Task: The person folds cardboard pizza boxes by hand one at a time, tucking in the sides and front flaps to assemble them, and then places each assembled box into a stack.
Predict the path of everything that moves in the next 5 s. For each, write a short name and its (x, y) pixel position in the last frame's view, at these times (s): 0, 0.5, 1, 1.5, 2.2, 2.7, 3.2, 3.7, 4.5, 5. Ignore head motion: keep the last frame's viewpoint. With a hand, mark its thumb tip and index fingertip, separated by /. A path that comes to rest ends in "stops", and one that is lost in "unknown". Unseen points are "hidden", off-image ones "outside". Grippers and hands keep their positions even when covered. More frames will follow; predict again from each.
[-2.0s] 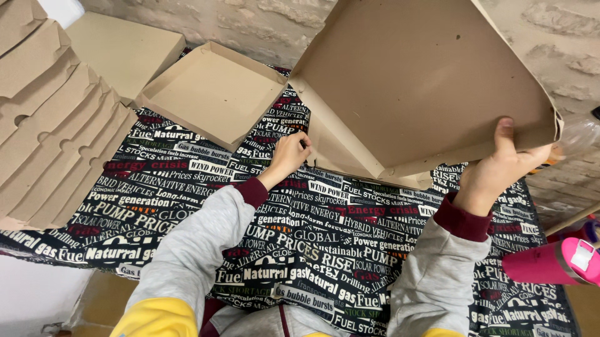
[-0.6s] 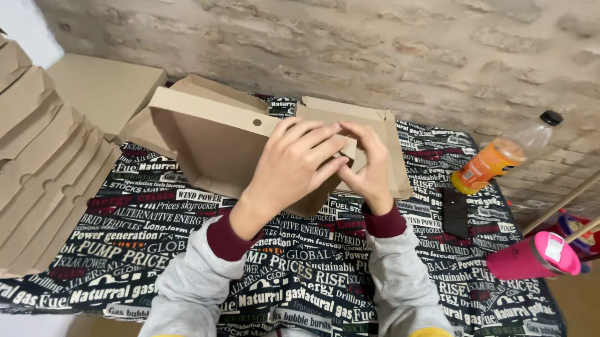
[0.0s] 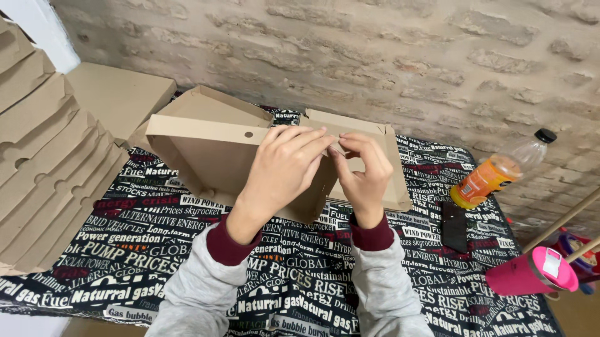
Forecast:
brown cardboard pizza box half with thumb notches: (234, 167) (235, 166) (261, 140) (257, 145) (225, 159) (226, 166) (259, 167) (271, 170) (223, 187) (224, 185)
left hand: (321, 153)/(333, 140) (322, 155)/(332, 146) (160, 88)/(155, 77) (166, 90)/(140, 59) (308, 141)/(314, 132) (318, 156)/(319, 151) (263, 140)/(295, 124) (199, 130)/(181, 67) (316, 161)/(321, 152) (316, 163)/(324, 153)
right hand: (334, 146)/(340, 141) (345, 148)/(346, 149) (356, 150)/(386, 124) (368, 138)/(374, 117) (330, 147)/(329, 138) (335, 147)/(341, 148) (330, 162)/(344, 131) (376, 147)/(373, 131) (329, 154)/(333, 149) (343, 154)/(343, 153)

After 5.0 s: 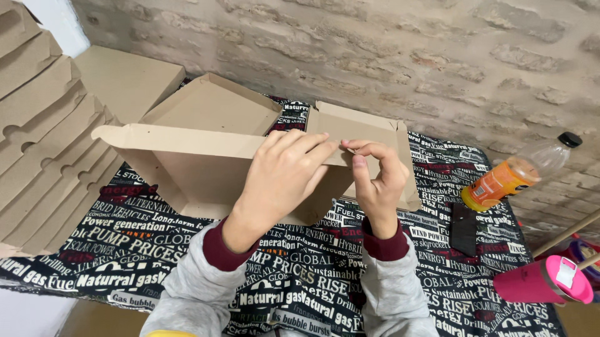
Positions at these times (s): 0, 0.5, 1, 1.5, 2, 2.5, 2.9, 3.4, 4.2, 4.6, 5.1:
brown cardboard pizza box half with thumb notches: (230, 178) (273, 152) hidden (231, 166) (227, 168) (282, 159) (363, 115) (382, 126) (364, 158) (361, 154) (348, 165)
brown cardboard pizza box tray with dark speck: (206, 117) (206, 117) (206, 117) (206, 117) (206, 117) (206, 117) (206, 117) (206, 117) (206, 117) (206, 117) (221, 116)
left hand: (325, 159)/(333, 149) (173, 101)/(173, 82) (251, 131)/(280, 107) (330, 157)/(326, 154) (297, 139)/(314, 136) (215, 137)/(235, 112) (249, 90)/(201, 48) (297, 143)/(302, 130) (309, 176)/(312, 167) (285, 149)/(287, 139) (272, 123)/(268, 126)
right hand: (353, 152)/(353, 150) (372, 161)/(368, 133) (346, 149)/(353, 141) (341, 159)/(344, 155) (323, 175)/(329, 147) (369, 171)/(352, 155) (398, 146)/(394, 147) (420, 162)/(424, 158) (409, 181)/(409, 172) (401, 172)/(413, 160) (337, 166)/(340, 148)

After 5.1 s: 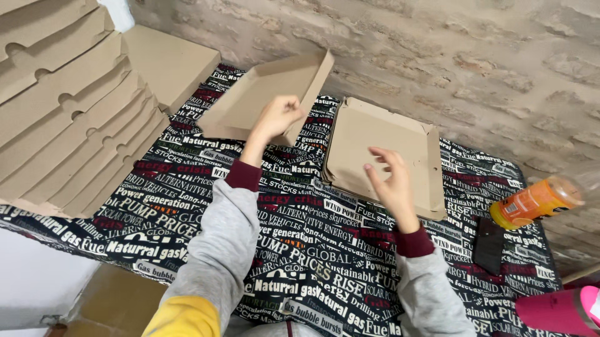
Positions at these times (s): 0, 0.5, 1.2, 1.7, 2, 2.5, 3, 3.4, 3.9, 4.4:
brown cardboard pizza box tray with dark speck: (262, 101) (328, 111) (272, 150) (276, 149) (270, 147) (312, 126) (329, 107) (335, 99) (276, 146) (280, 147)
left hand: (304, 114)/(299, 118) (338, 108)/(330, 109) (341, 152)/(352, 137) (338, 150)/(348, 134) (343, 150)/(349, 140) (246, 77)/(260, 65) (190, 49)/(181, 38) (207, 64)/(126, 27) (354, 151)/(362, 128) (354, 142)/(353, 135)
right hand: (365, 165)/(371, 147) (340, 146)/(360, 117) (360, 159)/(363, 131) (364, 144)/(368, 136) (373, 140)/(374, 138) (376, 152)/(400, 113) (395, 135)/(399, 127) (413, 133)/(416, 122) (370, 148)/(371, 127) (370, 151)/(376, 141)

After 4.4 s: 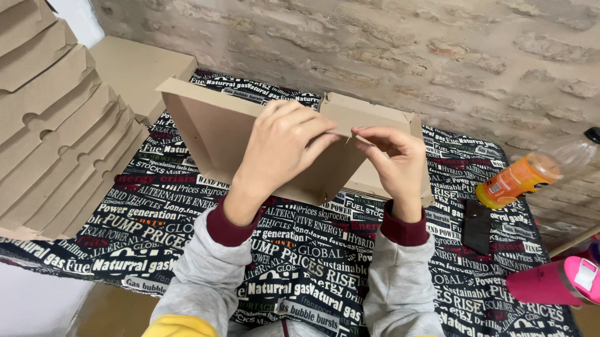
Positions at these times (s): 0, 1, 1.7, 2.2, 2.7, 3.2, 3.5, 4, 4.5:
brown cardboard pizza box tray with dark speck: (246, 145) (263, 140) (268, 130) (221, 145) (220, 146) (217, 147) (217, 141) (249, 120) (283, 111)
left hand: (335, 136)/(334, 129) (263, 92)/(255, 69) (179, 101)/(164, 37) (313, 145)/(318, 123) (311, 138)/(317, 122) (315, 121)/(304, 114) (317, 104)/(300, 101) (214, 64)/(163, 23) (211, 112)/(213, 102)
right hand: (353, 143)/(358, 132) (327, 177)/(327, 162) (376, 151)/(359, 119) (320, 144)/(321, 111) (330, 129)/(333, 121) (342, 132)/(339, 132) (319, 145)/(333, 115) (311, 156)/(313, 154) (349, 135)/(349, 126)

